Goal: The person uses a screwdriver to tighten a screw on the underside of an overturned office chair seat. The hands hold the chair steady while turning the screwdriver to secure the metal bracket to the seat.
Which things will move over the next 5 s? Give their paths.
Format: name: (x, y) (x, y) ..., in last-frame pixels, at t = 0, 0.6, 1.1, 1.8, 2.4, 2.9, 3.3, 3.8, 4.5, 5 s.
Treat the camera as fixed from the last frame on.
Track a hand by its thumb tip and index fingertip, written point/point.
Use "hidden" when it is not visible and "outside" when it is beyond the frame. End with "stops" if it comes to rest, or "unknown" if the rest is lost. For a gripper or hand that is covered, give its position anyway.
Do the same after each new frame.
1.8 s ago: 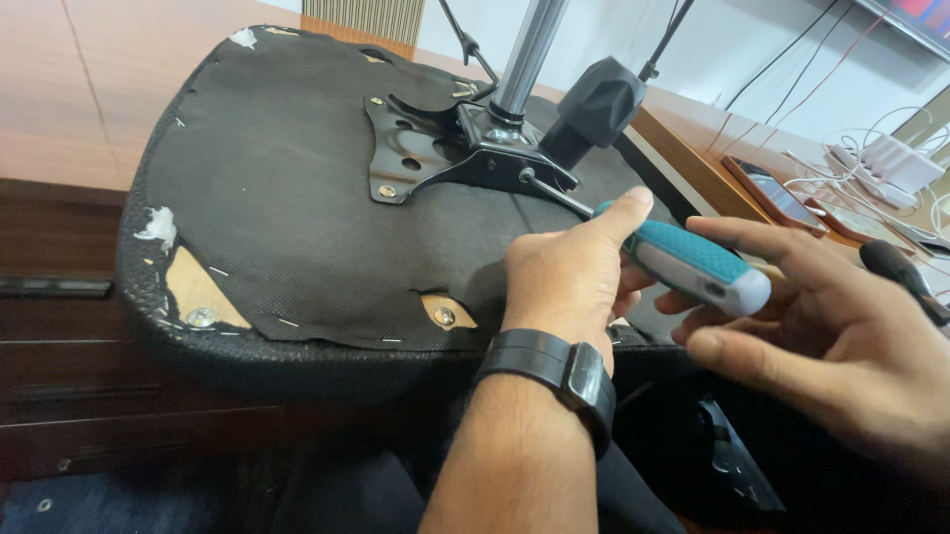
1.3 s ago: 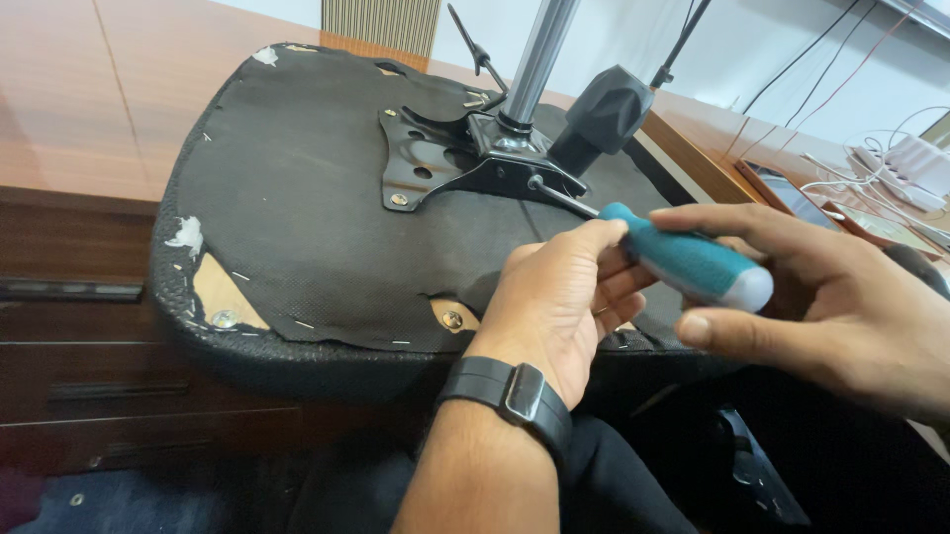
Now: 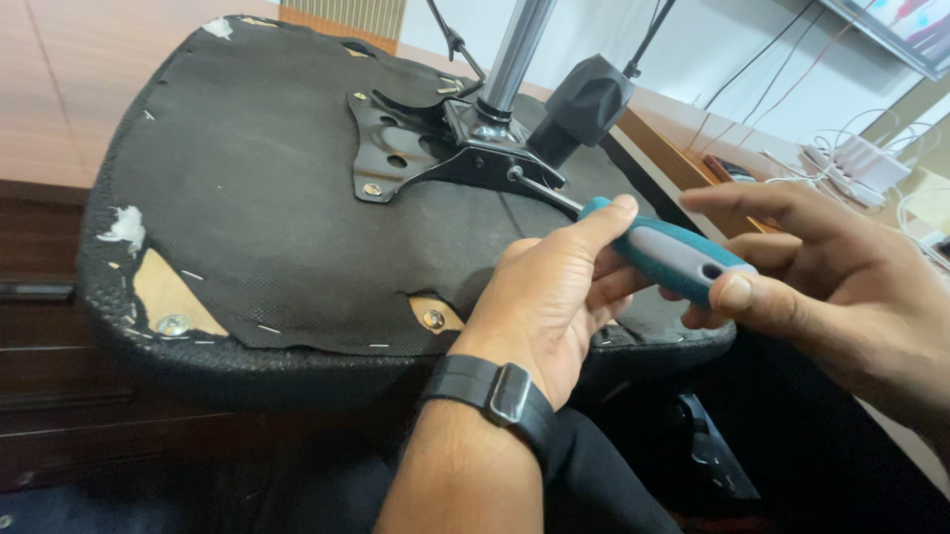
teal and grey screwdriver: (653, 248) (661, 243) (665, 246) (653, 228) (647, 232) (653, 230) (654, 215) (657, 232) (652, 229) (662, 249)
left hand: (622, 199)/(638, 219) (642, 197)/(651, 221) (643, 201)/(662, 223) (627, 184)/(632, 223) (627, 189)/(622, 220) (635, 184)/(640, 213) (625, 176)/(634, 215) (645, 175)/(634, 243) (651, 168)/(659, 200) (651, 186)/(654, 209)
right hand: (715, 299)/(706, 221) (739, 261)/(717, 261) (746, 261)/(717, 272) (702, 283)/(686, 201) (709, 256)/(712, 215) (719, 237)/(724, 233) (736, 241)/(716, 210) (718, 286)/(704, 210) (717, 264)/(712, 227) (729, 278)/(713, 255)

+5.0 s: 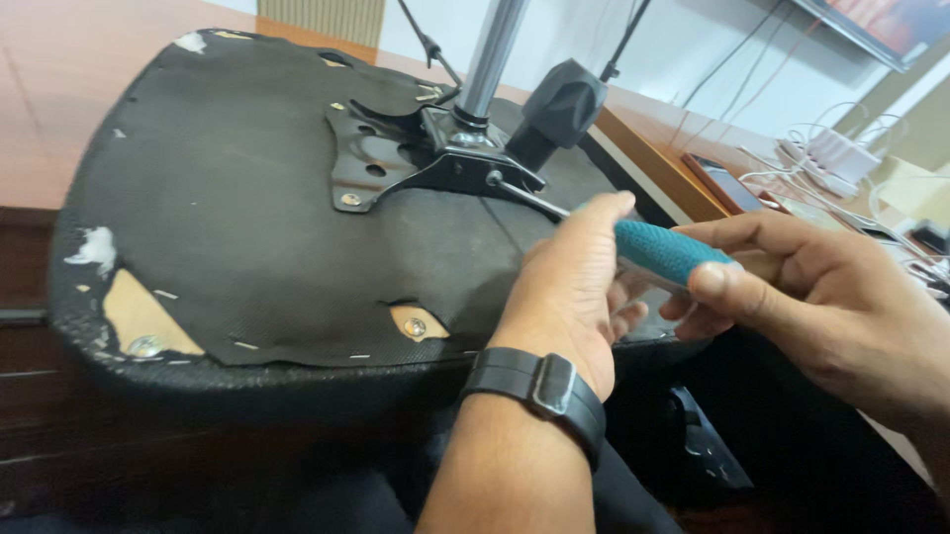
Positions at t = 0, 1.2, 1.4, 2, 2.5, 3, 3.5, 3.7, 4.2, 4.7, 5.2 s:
teal and grey screwdriver: (643, 246) (623, 243) (614, 254) (613, 237) (624, 244) (637, 229) (623, 250) (604, 246) (614, 243) (612, 243) (615, 229)
left hand: (628, 185)/(633, 207) (605, 205)/(613, 216) (615, 207)/(594, 242) (590, 184)/(601, 218) (610, 196)/(610, 233) (610, 196)/(611, 222) (621, 199)/(613, 231) (592, 188)/(607, 237) (589, 191)/(609, 228) (599, 185)/(616, 225) (610, 183)/(624, 214)
right hand: (709, 273)/(694, 250) (661, 257)/(673, 249) (655, 303)/(650, 213) (670, 329)/(625, 210) (668, 313)/(646, 218) (690, 283)/(677, 194) (675, 319)/(657, 213) (671, 318)/(655, 236) (665, 317)/(653, 232) (663, 305)/(668, 234) (690, 260)/(690, 218)

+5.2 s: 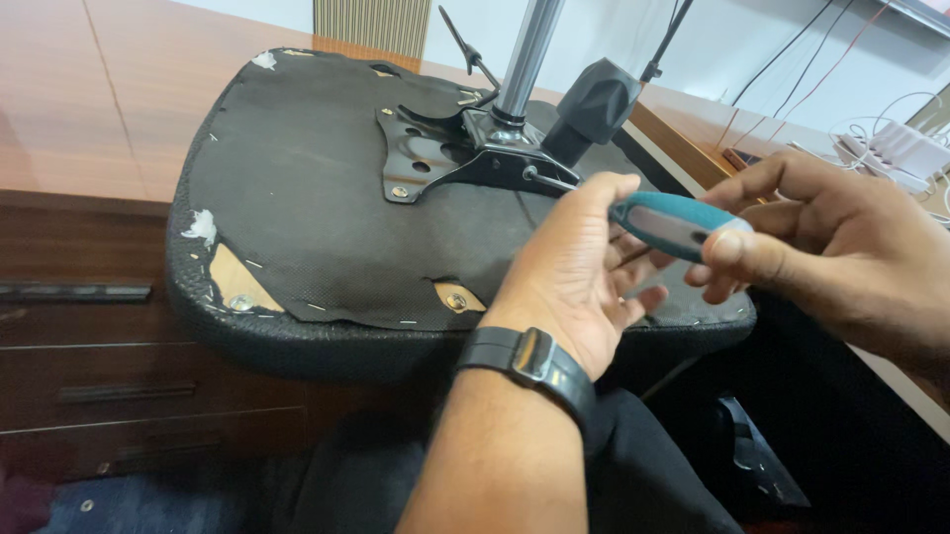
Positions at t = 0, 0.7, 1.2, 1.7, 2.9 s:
teal and grey screwdriver: (644, 217) (654, 224) (660, 227) (657, 225) (639, 249)
left hand: (637, 170)/(652, 201) (642, 174)/(638, 211) (659, 166)/(659, 207) (645, 172)/(659, 197) (627, 193)/(624, 220)
right hand: (720, 245)/(722, 207) (718, 294)/(691, 217) (710, 296)/(685, 210) (719, 246)/(703, 222) (673, 295)/(643, 222)

